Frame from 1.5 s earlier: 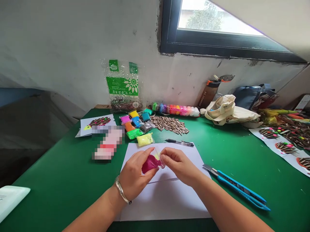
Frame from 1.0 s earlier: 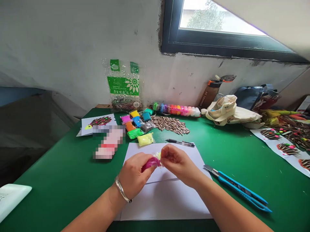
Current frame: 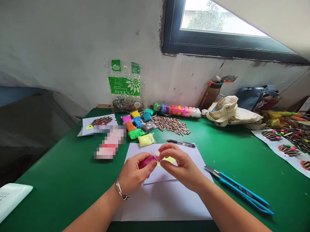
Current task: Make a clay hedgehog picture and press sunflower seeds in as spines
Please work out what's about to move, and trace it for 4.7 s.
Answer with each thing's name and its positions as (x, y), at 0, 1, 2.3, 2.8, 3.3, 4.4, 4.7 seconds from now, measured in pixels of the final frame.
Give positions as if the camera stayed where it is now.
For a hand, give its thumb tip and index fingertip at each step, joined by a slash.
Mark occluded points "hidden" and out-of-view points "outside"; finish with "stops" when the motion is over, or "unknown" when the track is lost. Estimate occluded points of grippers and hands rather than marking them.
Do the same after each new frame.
bag of magenta clay: (148, 162) (149, 164) (139, 150) (153, 136) stops
small piece of magenta clay: hidden hidden (170, 150) (171, 152) hidden (161, 151) (161, 152)
left hand: (158, 161)/(155, 166) (160, 163)/(158, 168) (152, 144)/(148, 149) (160, 139)/(157, 137) (164, 150)/(165, 151) (166, 153)/(163, 153) (164, 150)/(160, 162)
right hand: (162, 162)/(159, 161) (160, 166)/(161, 169) (175, 141)/(173, 146) (170, 146)/(170, 147) (164, 155)/(157, 152) (163, 153)/(159, 150) (159, 159)/(155, 158)

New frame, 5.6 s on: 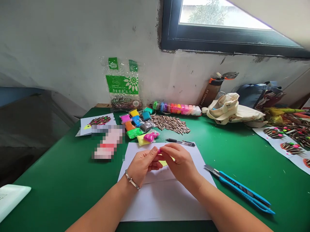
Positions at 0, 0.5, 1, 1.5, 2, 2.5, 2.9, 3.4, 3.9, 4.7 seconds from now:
small piece of magenta clay: (158, 151) (159, 154) (160, 154) (160, 154) (160, 154) (159, 154) (155, 159) (150, 164) stops
left hand: (161, 147)/(165, 156) (164, 155)/(161, 158) (164, 156)/(162, 161) (165, 157)/(162, 163) (163, 154)/(160, 160) (162, 154)/(159, 161) (151, 146)/(149, 149) (147, 160)/(150, 163) (148, 161)/(147, 168) (151, 161)/(151, 167)
right hand: (164, 152)/(157, 154) (161, 153)/(158, 155) (161, 154)/(160, 158) (160, 153)/(162, 159) (159, 154)/(161, 159) (159, 153)/(160, 159) (157, 157)/(155, 162) (154, 161)/(155, 167) (155, 160)/(157, 164) (155, 161)/(153, 165)

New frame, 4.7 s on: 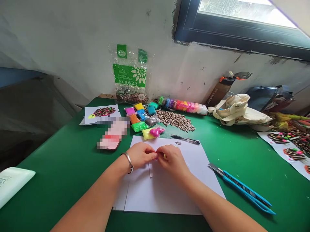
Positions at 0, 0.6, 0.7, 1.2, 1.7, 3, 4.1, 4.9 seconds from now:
left hand: (157, 155)/(156, 161) (152, 156)/(150, 160) (152, 156)/(150, 160) (152, 156)/(149, 160) (155, 154)/(151, 158) (155, 151)/(151, 157) stops
right hand: (159, 155)/(157, 159) (159, 156)/(159, 159) (159, 155)/(159, 159) (169, 160)/(162, 160) (164, 163)/(157, 158) (163, 165)/(158, 162) (163, 168)/(155, 161) (159, 172)/(155, 164)

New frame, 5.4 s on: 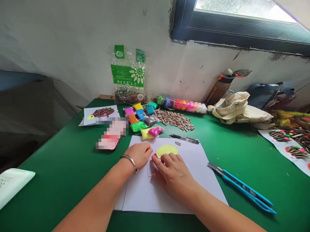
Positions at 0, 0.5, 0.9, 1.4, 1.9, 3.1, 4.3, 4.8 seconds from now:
left hand: (150, 149)/(148, 156) (150, 156)/(154, 161) (151, 156)/(154, 163) (151, 156)/(153, 163) (151, 156)/(155, 162) (150, 159)/(156, 159) (149, 154)/(151, 156) (153, 154)/(155, 157)
right hand: (156, 171)/(153, 158) (156, 173)/(154, 158) (159, 174)/(156, 161) (159, 171)/(157, 159) (158, 172)/(155, 161) (159, 175)/(154, 163) (169, 159)/(165, 150) (180, 153)/(172, 152)

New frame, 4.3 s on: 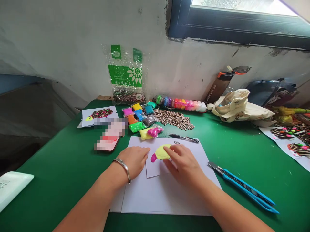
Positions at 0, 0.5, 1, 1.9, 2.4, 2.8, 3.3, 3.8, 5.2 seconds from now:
white card with yellow clay hedgehog body: (164, 157) (165, 157) (166, 157) (167, 157) (167, 157) (167, 157) (166, 157) (168, 158) (171, 155)
left hand: (147, 155)/(150, 157) (151, 154)/(154, 158) (153, 166)/(156, 148) (153, 166)/(155, 147) (153, 171)/(156, 159) (154, 171)/(156, 157) (154, 171)/(155, 150) (150, 168)/(154, 153) (148, 172)/(148, 171)
right hand: (168, 159)/(164, 150) (179, 153)/(171, 152) (184, 144)/(178, 142) (188, 144)/(184, 146) (188, 143)/(184, 143) (188, 143)/(184, 141) (180, 143)/(176, 144) (183, 142)/(178, 140) (155, 163)/(153, 166)

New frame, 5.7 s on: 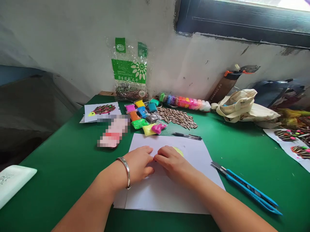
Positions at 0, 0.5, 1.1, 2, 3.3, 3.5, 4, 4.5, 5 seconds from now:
white card with yellow clay hedgehog body: (175, 153) (175, 153) (175, 153) (167, 158) (171, 160) stops
striped sunflower seed: hidden hidden hidden (167, 149) (175, 144) (175, 143) (174, 145) (174, 144) hidden
left hand: (151, 169)/(151, 169) (152, 169)/(150, 170) (152, 170)/(150, 170) (154, 174)/(159, 159) (154, 166)/(157, 156) (154, 165)/(158, 157) (155, 166)/(159, 156) (154, 160)/(159, 154) (153, 160)/(155, 155)
right hand: (159, 160)/(156, 163) (159, 160)/(157, 163) (161, 158)/(157, 162) (172, 149)/(167, 153) (179, 144)/(174, 146) (179, 144)/(175, 145) (178, 143)/(174, 145) (178, 143)/(173, 145) (164, 160)/(156, 156)

